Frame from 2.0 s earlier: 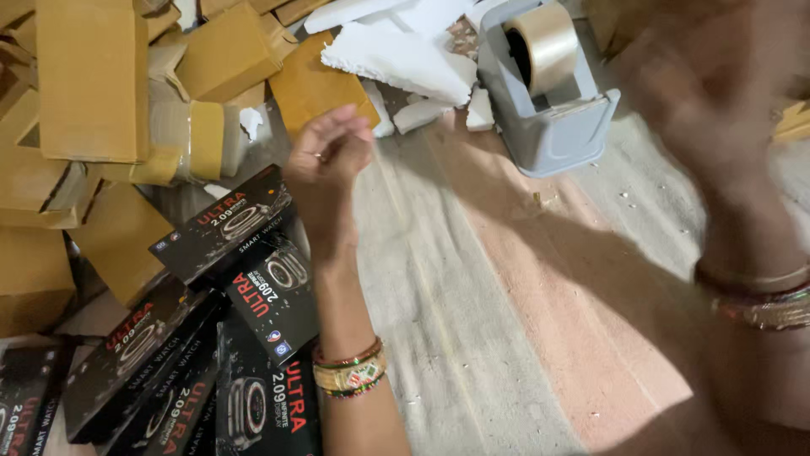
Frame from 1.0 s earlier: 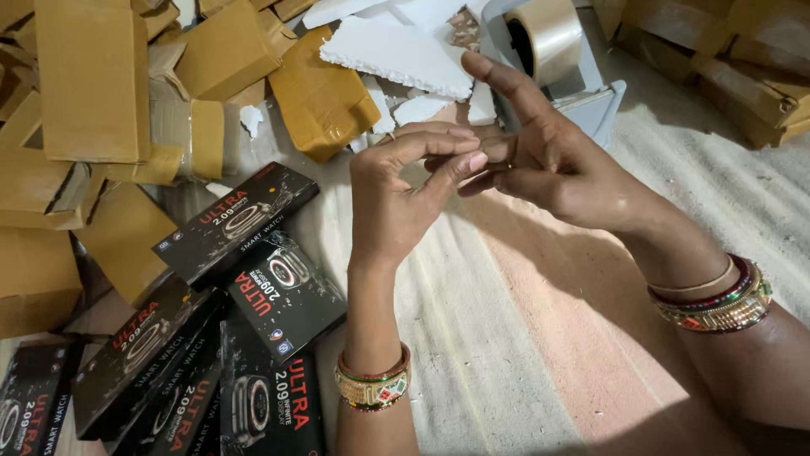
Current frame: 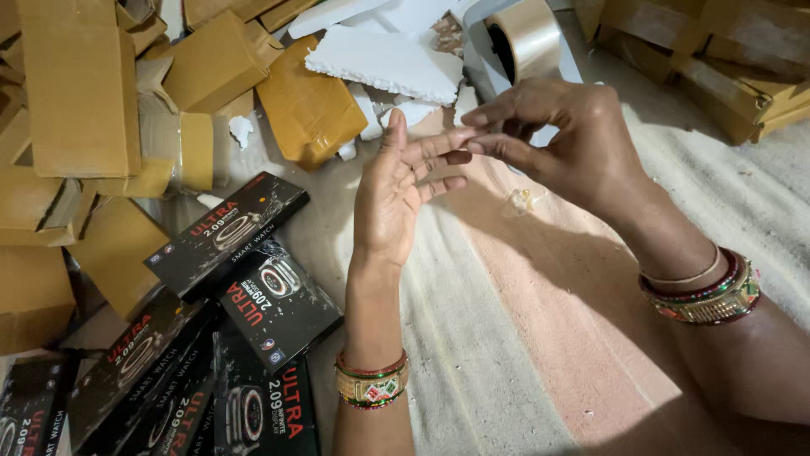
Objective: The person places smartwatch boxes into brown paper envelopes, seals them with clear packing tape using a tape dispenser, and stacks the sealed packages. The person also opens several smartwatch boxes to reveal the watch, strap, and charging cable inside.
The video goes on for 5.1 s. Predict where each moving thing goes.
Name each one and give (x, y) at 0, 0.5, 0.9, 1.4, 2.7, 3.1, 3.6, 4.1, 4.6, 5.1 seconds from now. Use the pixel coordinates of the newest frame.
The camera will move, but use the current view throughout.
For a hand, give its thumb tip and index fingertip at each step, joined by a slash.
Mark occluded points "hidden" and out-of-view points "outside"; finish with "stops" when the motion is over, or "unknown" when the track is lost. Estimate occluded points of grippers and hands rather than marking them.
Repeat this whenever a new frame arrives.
black smartwatch box (lid): (227, 232) (227, 232) (227, 232) (227, 232) (222, 227) (214, 212) (395, 213) (395, 228) stops
left hand: (388, 123)/(456, 138) (373, 117)/(458, 114) (394, 124)/(464, 117) (442, 137)/(478, 107) (223, 240)/(149, 259) (170, 218)/(96, 216) (340, 185)/(326, 163) (444, 183)/(432, 152) (466, 169)/(464, 157) (499, 194)/(505, 190)
right hand: (478, 140)/(476, 120) (482, 128)/(495, 76) (482, 116)/(515, 77) (504, 106)/(545, 76) (530, 175)/(526, 175) (518, 188)/(510, 173) (509, 210)/(532, 178) (497, 163)/(474, 133) (505, 162)/(488, 121) (518, 184)/(519, 148)

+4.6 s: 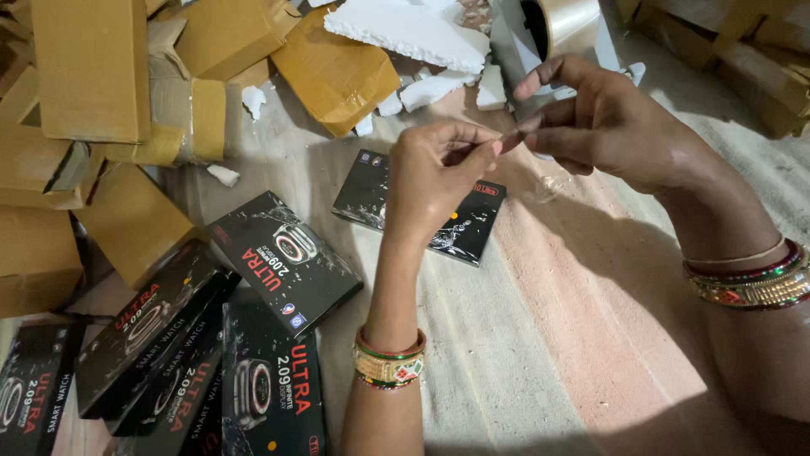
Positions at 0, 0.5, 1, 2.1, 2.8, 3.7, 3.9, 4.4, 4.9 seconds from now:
black smartwatch box (lid): (424, 206) (424, 206) (424, 206) (423, 204) (429, 156) (413, 150) (453, 123) (470, 150) (468, 149)
white plastic box tray: hidden hidden hidden hidden hidden (404, 186) (390, 174) (354, 174) (338, 190)
orange watch strap: hidden hidden hidden hidden hidden (398, 180) (412, 185) (450, 200) (445, 198)
smartwatch body: hidden hidden hidden hidden hidden (460, 217) (453, 227) (436, 254) (436, 254)
white charging cable: hidden hidden hidden hidden hidden (439, 188) (435, 193) (424, 207) hidden
left hand: (493, 147)/(492, 134) (525, 176)/(531, 173) (532, 199)/(535, 196) (385, 196)/(324, 184) (406, 173)/(421, 147) (359, 167)/(388, 151) (378, 148)/(397, 141) (353, 162)/(346, 147) (290, 200)/(346, 133)
right hand: (537, 141)/(521, 95) (547, 166)/(550, 128) (566, 157)/(571, 132) (449, 270)/(431, 170) (440, 211)/(441, 147) (447, 191)/(438, 125) (473, 194)/(482, 120) (491, 219)/(500, 155) (464, 243)/(485, 225)

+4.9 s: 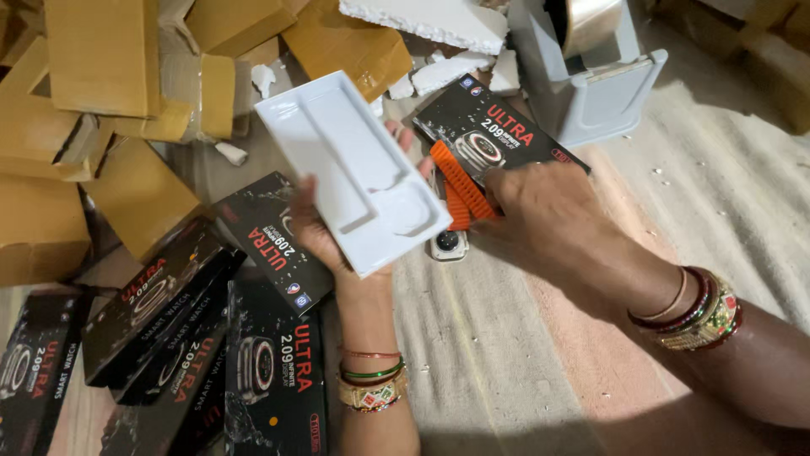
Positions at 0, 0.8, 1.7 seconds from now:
white plastic box tray: (353, 171) (422, 175) (396, 172)
orange watch strap: (461, 185) (460, 107) (379, 170)
left hand: (305, 179)/(363, 113) (388, 162)/(411, 140) (336, 167)/(409, 124)
right hand: (478, 231)/(500, 214) (498, 132)/(498, 127) (473, 183)/(458, 166)

